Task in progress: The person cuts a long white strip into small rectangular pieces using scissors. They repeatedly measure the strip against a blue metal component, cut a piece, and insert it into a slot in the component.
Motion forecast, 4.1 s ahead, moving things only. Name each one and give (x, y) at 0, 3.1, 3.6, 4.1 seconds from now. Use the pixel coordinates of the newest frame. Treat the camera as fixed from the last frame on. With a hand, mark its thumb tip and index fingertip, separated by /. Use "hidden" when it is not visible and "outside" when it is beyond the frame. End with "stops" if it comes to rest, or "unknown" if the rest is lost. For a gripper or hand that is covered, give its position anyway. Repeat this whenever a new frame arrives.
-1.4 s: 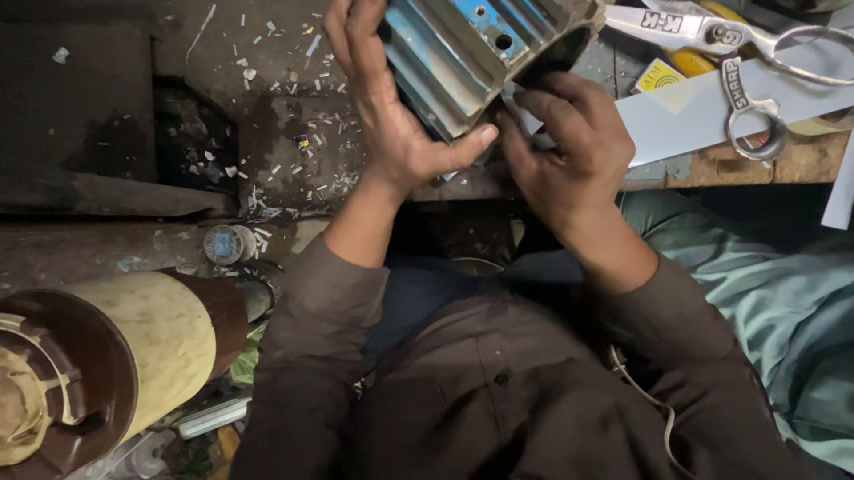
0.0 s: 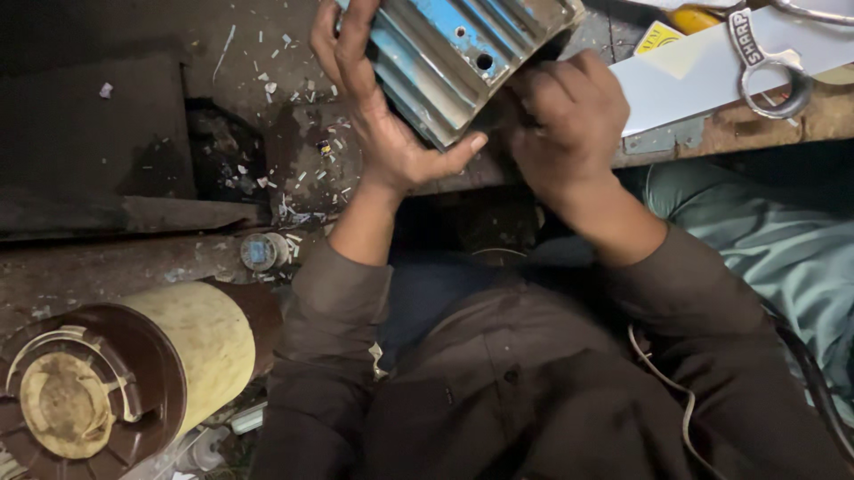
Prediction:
blue finned metal motor housing: (460, 56) (448, 81) (387, 136) (294, 222)
right hand: (510, 96)/(518, 83) (510, 143)/(485, 82) (463, 288)/(464, 273) (479, 238)/(483, 232)

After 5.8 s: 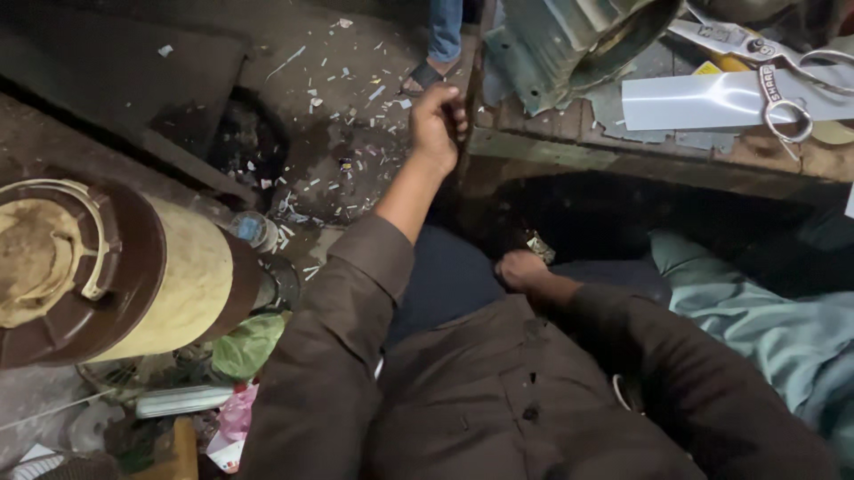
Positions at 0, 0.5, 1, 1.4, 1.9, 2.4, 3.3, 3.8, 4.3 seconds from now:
blue finned metal motor housing: (574, 43) (574, 43) (574, 43) (574, 43) (574, 43) outside (584, 24) outside (590, 10)
left hand: (450, 87)/(452, 99) (447, 81)/(450, 94) (444, 73)/(449, 87) (444, 69)/(451, 86) (457, 30)/(453, 42) (507, 14)/(508, 30) (483, 22)/(487, 36) unknown
right hand: (502, 282)/(510, 280) (518, 312)/(522, 310) (520, 295)/(519, 293) (516, 309)/(516, 303) (517, 279)/(504, 263) (577, 96)/(590, 83) (574, 93)/(594, 93) (583, 93)/(598, 80) (568, 115)/(573, 99)

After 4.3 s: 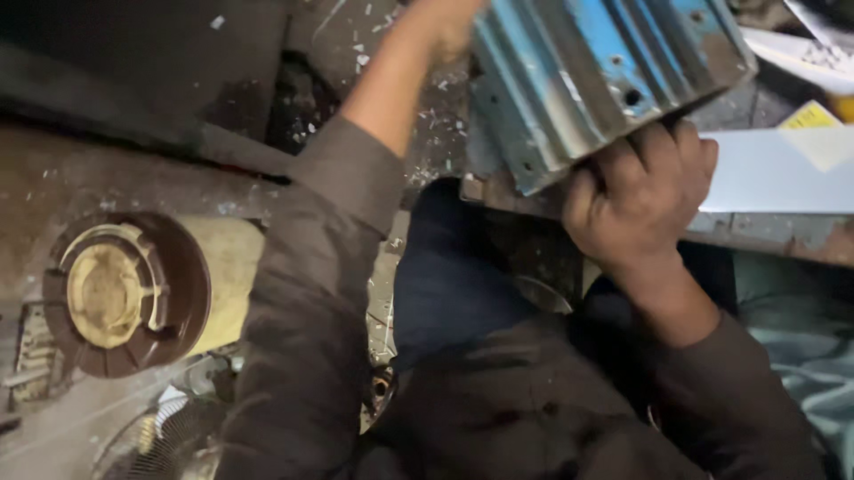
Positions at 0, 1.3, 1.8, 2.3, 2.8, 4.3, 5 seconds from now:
blue finned metal motor housing: (600, 77) (561, 90) (574, 101) outside (610, 66) stops
large steel scissors: (821, 60) (821, 60) (821, 60) (821, 60) (821, 60) outside (645, 320)
long white strip: (777, 171) (777, 171) (777, 171) (777, 171) (777, 171) (777, 171) outside
small white piece with folded edge: hidden (487, 6) (364, 140) (416, 163) (531, 213) (667, 165) (642, 152)
right hand: (594, 167)/(598, 150) (578, 186)/(609, 175) (522, 197)/(654, 95) (498, 151)/(630, 17) outside outside (588, 348)/(615, 342)

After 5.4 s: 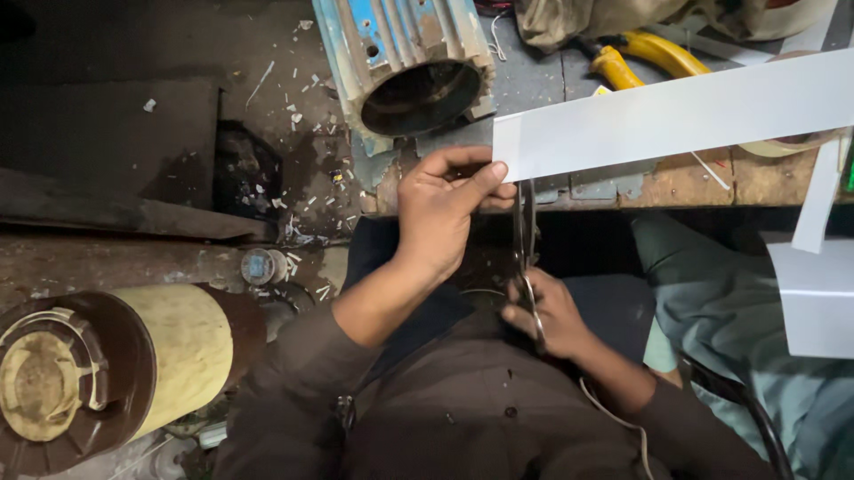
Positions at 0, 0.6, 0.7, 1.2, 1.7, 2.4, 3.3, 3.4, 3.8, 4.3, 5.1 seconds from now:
large steel scissors: (526, 253) (517, 229) (517, 230) (512, 229) (512, 227) (510, 223) (510, 211) (517, 212) (603, 169) (641, 170) (607, 153)
long white strip: (674, 117) (641, 119) (635, 121) (618, 124) (618, 121) (623, 123) (653, 114) (653, 114) (653, 114) (671, 117) (686, 117)
small white piece with folded edge: (507, 147) (503, 143) (502, 143) (503, 145) (503, 143) (499, 146) (505, 155) (507, 166) (561, 192) (595, 181) (538, 186)
small white rectangular piece: hidden hidden hidden hidden hidden hidden hidden hidden (490, 157) (487, 147) (482, 130)
left hand: (496, 170)/(491, 153) (496, 175)/(485, 136) (497, 176)/(483, 133) (499, 176)/(485, 134) (498, 175)/(486, 133) (495, 176)/(481, 134) (500, 182)/(485, 134) (501, 194)/(488, 148) (496, 183)/(482, 154) (539, 121)/(510, 125) (519, 188)/(521, 174)
right hand: (503, 314)/(519, 301) (486, 286)/(508, 281) (485, 287)/(509, 281) (482, 282)/(509, 279) (482, 278)/(510, 281) (485, 277)/(510, 278) (490, 267)/(512, 277) (496, 262)/(513, 268) (560, 211)/(561, 218) (596, 200)/(601, 203) (550, 201)/(554, 199)

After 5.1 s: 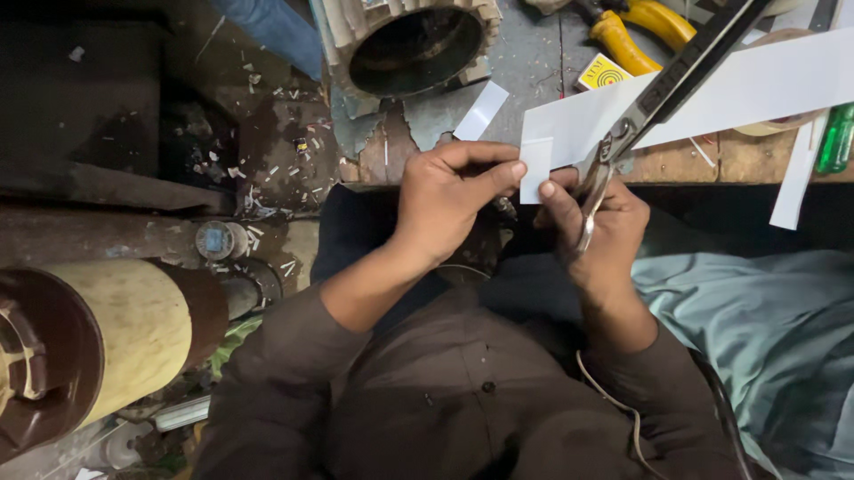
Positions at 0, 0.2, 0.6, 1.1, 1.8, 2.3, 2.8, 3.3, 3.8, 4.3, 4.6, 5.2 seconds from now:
large steel scissors: (624, 133) (612, 139) (536, 249) (519, 222) (516, 211) (516, 206) (515, 202) (621, 163) (677, 107) (592, 113) (566, 98) (523, 244)
long white strip: (694, 100) (681, 101) (653, 101) (643, 109) (634, 122) (638, 126) (648, 118) (676, 159) (699, 153) (692, 145) (725, 148) (633, 89)
small white piece with folded edge: (535, 169) (525, 170) (513, 156) (507, 162) (502, 163) (503, 148) (503, 148) (555, 178) (592, 172) (566, 161) (546, 153) (499, 108)
small white rectangular piece: hidden hidden hidden hidden hidden hidden hidden (511, 158) (493, 138) (477, 120) stops
left hand: (516, 170)/(518, 156) (512, 167)/(512, 151) (497, 154)/(496, 139) (495, 160)/(492, 141) (491, 158)/(487, 143) (489, 146)/(484, 124) (491, 146)/(484, 121) (510, 147)/(501, 126) (560, 113)/(536, 97) (506, 159)/(504, 146) (521, 180)/(520, 163) (484, 144)/(479, 118)
right hand: (546, 185)/(550, 183) (543, 195)/(545, 195) (502, 298)/(528, 287) (480, 282)/(502, 267) (474, 264)/(501, 269) (472, 271)/(495, 264) (472, 262)/(499, 268) (561, 200)/(564, 199) (603, 190)/(607, 190) (618, 181)/(621, 146) (575, 149)/(588, 122) (502, 307)/(526, 293)

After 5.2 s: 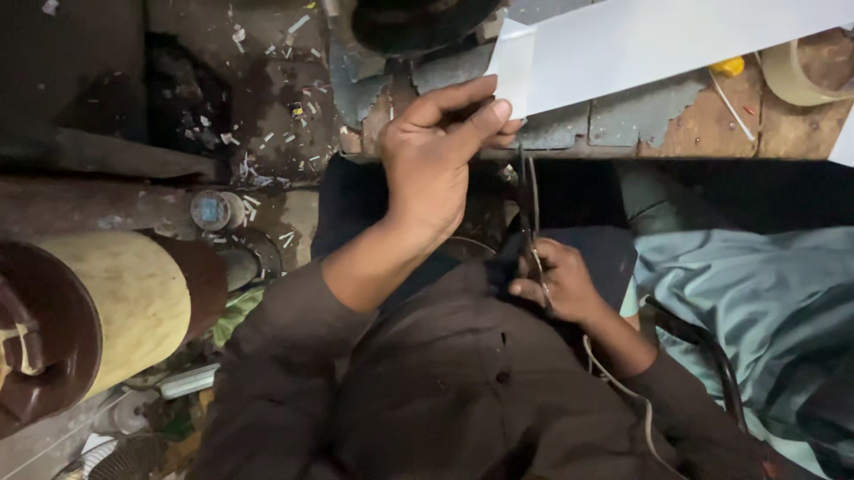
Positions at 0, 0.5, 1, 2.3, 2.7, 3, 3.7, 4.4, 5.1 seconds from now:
large steel scissors: (530, 220) (522, 188) (524, 174) (528, 163) (637, 105) (677, 78) (674, 47) (544, 239) (722, 96)
long white strip: (674, 47) (661, 63) (655, 67) (705, 92) (705, 92) (705, 92) (705, 92) (778, 178) (734, 21)
small white piece with folded edge: (515, 69) (514, 77) (529, 81) (521, 92) (556, 137) (599, 122) (621, 118) (565, 275) (604, 133)
small white rectangular piece: hidden hidden hidden hidden (530, 145) (522, 51) stops
left hand: (497, 112)/(492, 81) (502, 120)/(493, 80) (513, 122)/(503, 81) (509, 129)/(500, 74) (521, 157)/(518, 133) (552, 86)/(524, 27) (589, 72)/(613, 0) (694, 172)/(694, 142) (544, 112)/(547, 97)
right hand: (507, 285)/(531, 271) (481, 246)/(504, 231) (481, 236)/(505, 228) (481, 221)/(502, 228) (557, 168)/(555, 173) (604, 152)/(604, 153) (651, 155)/(628, 133) (590, 276)/(584, 262) (609, 167)/(616, 163)

